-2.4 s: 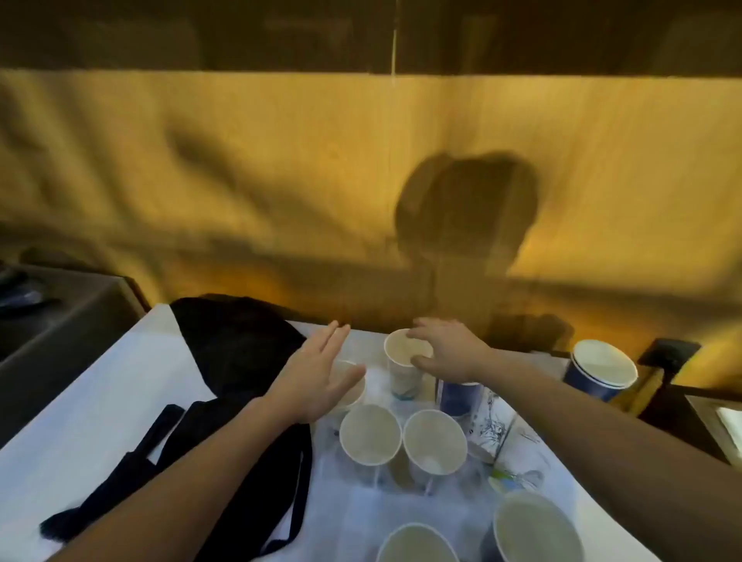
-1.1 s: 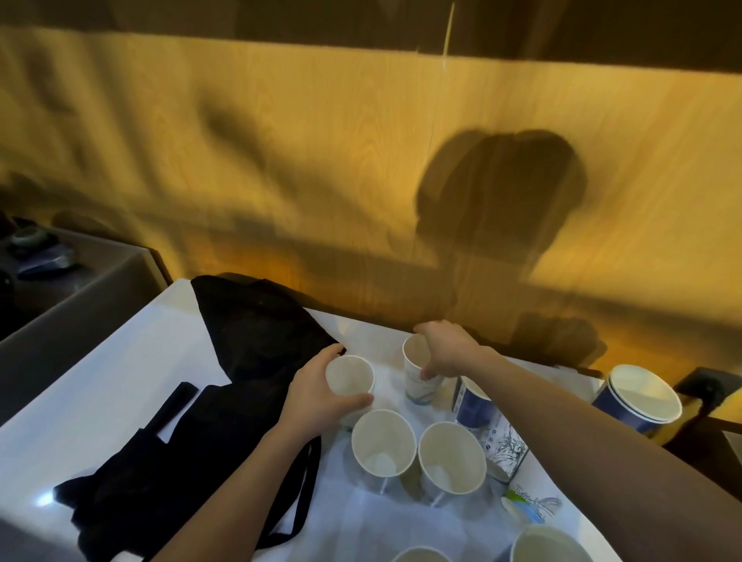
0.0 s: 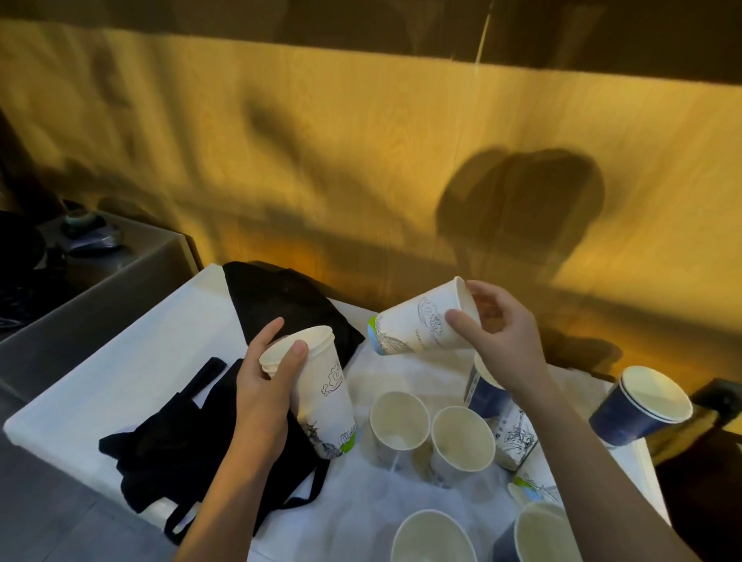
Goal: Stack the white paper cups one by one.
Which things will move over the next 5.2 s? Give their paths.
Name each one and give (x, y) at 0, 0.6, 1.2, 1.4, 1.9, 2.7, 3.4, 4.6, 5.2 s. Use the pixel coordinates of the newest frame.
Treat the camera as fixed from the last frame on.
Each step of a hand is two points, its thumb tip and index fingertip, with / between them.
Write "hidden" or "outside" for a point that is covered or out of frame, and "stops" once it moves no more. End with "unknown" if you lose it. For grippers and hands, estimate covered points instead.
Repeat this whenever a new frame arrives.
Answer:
stack of white printed paper cups: (315, 388) (352, 395) (346, 420) (352, 438) (360, 445) (303, 453) (263, 469) (273, 473) (276, 475)
white paper cup with wave print: (424, 321) (451, 328) (418, 357) (412, 368) (396, 376) hidden hidden hidden hidden
white paper cup with plant print: (398, 430) (398, 430) (398, 430) (398, 430) (398, 430) (398, 430) (389, 430) (359, 379) (337, 417)
left hand: (311, 340)/(286, 316) (395, 405)/(359, 332) (402, 418)/(383, 347) (404, 417)/(396, 365) (406, 397)/(403, 366) (331, 418)/(336, 379) (293, 431)/(297, 392) (318, 447)/(322, 409) (335, 472)/(333, 412)
right hand: (447, 311)/(465, 281) (510, 322)/(512, 296) (451, 341)/(459, 309) (437, 357)/(435, 319) (400, 388)/(395, 347) (411, 385)/(405, 369) (391, 450)/(392, 432) (406, 371)/(395, 361) (361, 407)/(346, 397)

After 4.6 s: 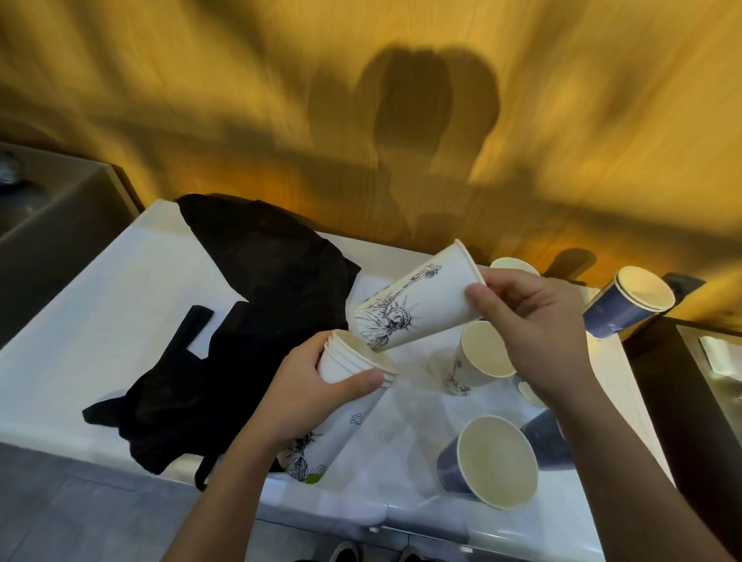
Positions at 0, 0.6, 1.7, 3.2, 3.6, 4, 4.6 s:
stack of white printed paper cups: (337, 409) (345, 410) (361, 425) (380, 422) (380, 420) (379, 411) (381, 420)
white paper cup with plant print: (417, 301) (402, 343) (392, 375) hidden hidden hidden hidden
white paper cup with plant print: (480, 358) (480, 358) (480, 358) (476, 357) (473, 340) (456, 310) (427, 354)
left hand: (381, 377)/(363, 340) (408, 397)/(380, 341) (418, 428)/(395, 365) (419, 442)/(387, 377) (419, 444)/(388, 379) (418, 431)/(384, 367) (427, 434)/(398, 364)
right hand: (470, 287)/(466, 276) (426, 329)/(416, 320) (399, 386)/(388, 404) (486, 377)/(481, 377) (499, 342)/(492, 336) (489, 330)/(489, 314) (467, 358)/(452, 349)

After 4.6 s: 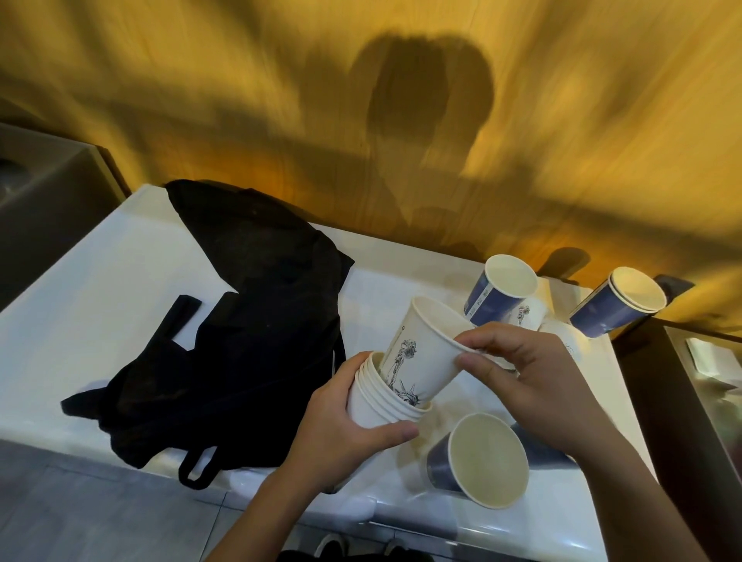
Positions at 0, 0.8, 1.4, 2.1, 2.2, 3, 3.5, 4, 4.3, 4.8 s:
stack of white printed paper cups: (372, 417) (387, 411) (399, 412) (453, 376) (464, 366) (514, 346) (530, 343) (540, 335) (551, 344) (548, 344)
white paper cup with plant print: (422, 351) (417, 372) (431, 380) hidden hidden hidden hidden hidden hidden hidden
white paper cup with wave print and double rim: (561, 336) (561, 336) (561, 336) (561, 336) (561, 336) (594, 353) (662, 347) outside outside outside
left hand: (419, 432)/(391, 360) (434, 433)/(406, 355) (439, 448)/(413, 357) (486, 424)/(459, 332) (497, 411)/(465, 322) (564, 380)/(495, 306) (564, 372)/(514, 295) (573, 368)/(534, 291) (595, 382)/(559, 301) (592, 387)/(557, 299)
right hand: (462, 356)/(447, 346) (424, 361)/(408, 318) (420, 383)/(401, 337) (530, 353)/(510, 314) (574, 338)/(556, 305) (578, 338)/(571, 333) (624, 342)/(614, 337) (704, 297)/(712, 287) (714, 291)/(711, 278) (637, 326)/(644, 323)

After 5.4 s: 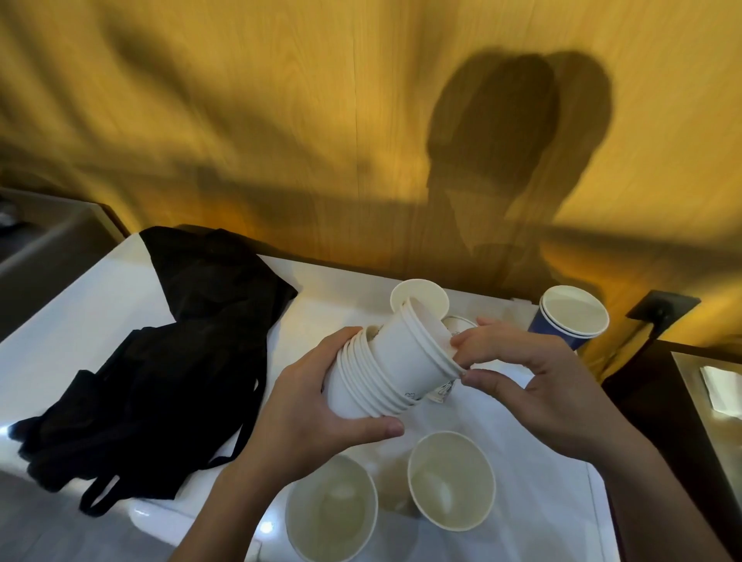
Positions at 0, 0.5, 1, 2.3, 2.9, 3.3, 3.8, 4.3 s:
stack of white printed paper cups: (359, 385) (380, 377) (377, 382) (361, 380) (360, 384) (360, 383) (360, 381) (347, 383)
white paper cup with plant print: (444, 385) (444, 385) (444, 385) (453, 360) (454, 381) (471, 368) (474, 319) (429, 331)
left hand: (405, 437)/(378, 336) (415, 440)/(392, 338) (413, 443)/(388, 344) (390, 439)/(363, 345) (389, 442)/(357, 346) (391, 443)/(361, 350) (389, 439)/(364, 344) (381, 438)/(354, 345)
right hand: (461, 371)/(447, 354) (426, 362)/(416, 313) (408, 382)/(402, 322) (461, 358)/(481, 329) (498, 384)/(495, 373) (517, 380)/(514, 371) (526, 342)/(528, 328) (486, 350)/(489, 338)

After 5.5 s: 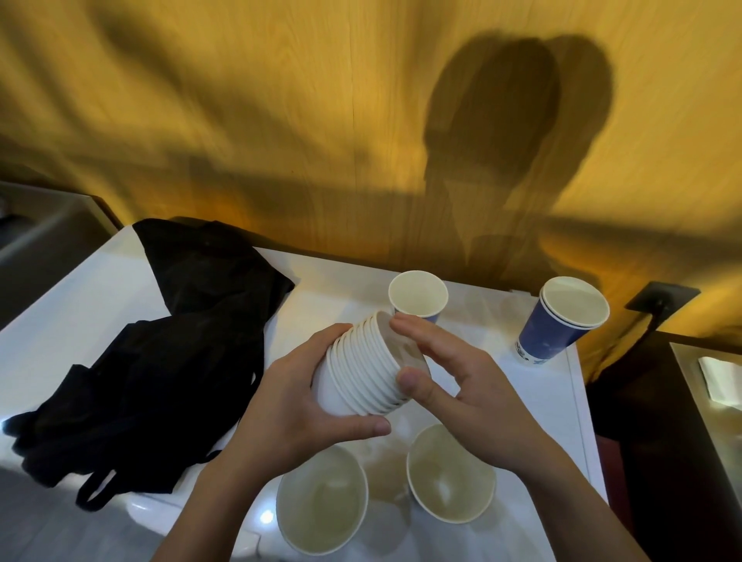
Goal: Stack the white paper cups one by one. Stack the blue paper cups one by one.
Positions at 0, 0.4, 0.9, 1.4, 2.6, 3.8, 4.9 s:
stack of white printed paper cups: (361, 371) (360, 367) (318, 348) stops
blue paper cup: (322, 499) (322, 499) (322, 499) (322, 499) (322, 499) (350, 476) (366, 506)
blue paper cup: (450, 475) (450, 475) (450, 475) (450, 475) (450, 475) (465, 450) (488, 423)
left hand: (394, 434)/(367, 334) (390, 429)/(363, 330) (348, 380)/(310, 303) (336, 372)/(300, 308) (292, 464)/(285, 433) (380, 517)/(355, 454) (391, 496)/(387, 473)
right hand: (396, 366)/(388, 316) (392, 367)/(388, 317) (374, 319)/(351, 304) (340, 316)/(325, 309) (461, 381)/(441, 376) (440, 486)/(449, 439) (490, 430)/(459, 401)

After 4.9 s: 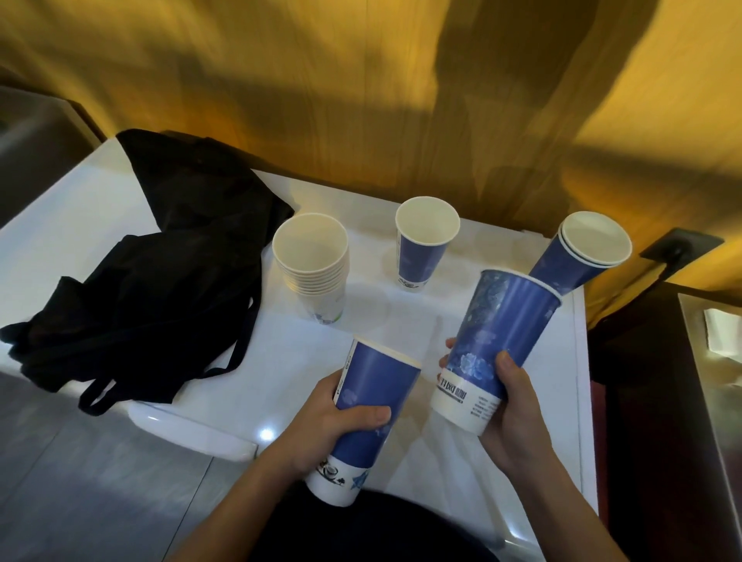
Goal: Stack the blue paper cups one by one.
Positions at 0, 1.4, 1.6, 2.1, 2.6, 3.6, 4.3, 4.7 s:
blue paper cup: (363, 421) (378, 419) (381, 417) (384, 416) (388, 417) (388, 420) (379, 427) (376, 427)
blue paper cup: (494, 350) (464, 328) (451, 328) (454, 337) (457, 350) (439, 377) (433, 373) (430, 373)
left hand: (388, 414)/(384, 395) (409, 424)/(413, 387) (411, 424)/(416, 382) (414, 431)/(420, 380) (417, 439)/(421, 385) (418, 449)/(416, 393) (408, 443)/(415, 394) (407, 445)/(417, 395)
right hand: (496, 357)/(462, 331) (464, 348)/(446, 320) (460, 349)/(433, 327) (462, 356)/(438, 334) (490, 359)/(451, 335) (441, 373)/(428, 326) (427, 381)/(412, 334) (425, 391)/(419, 325)

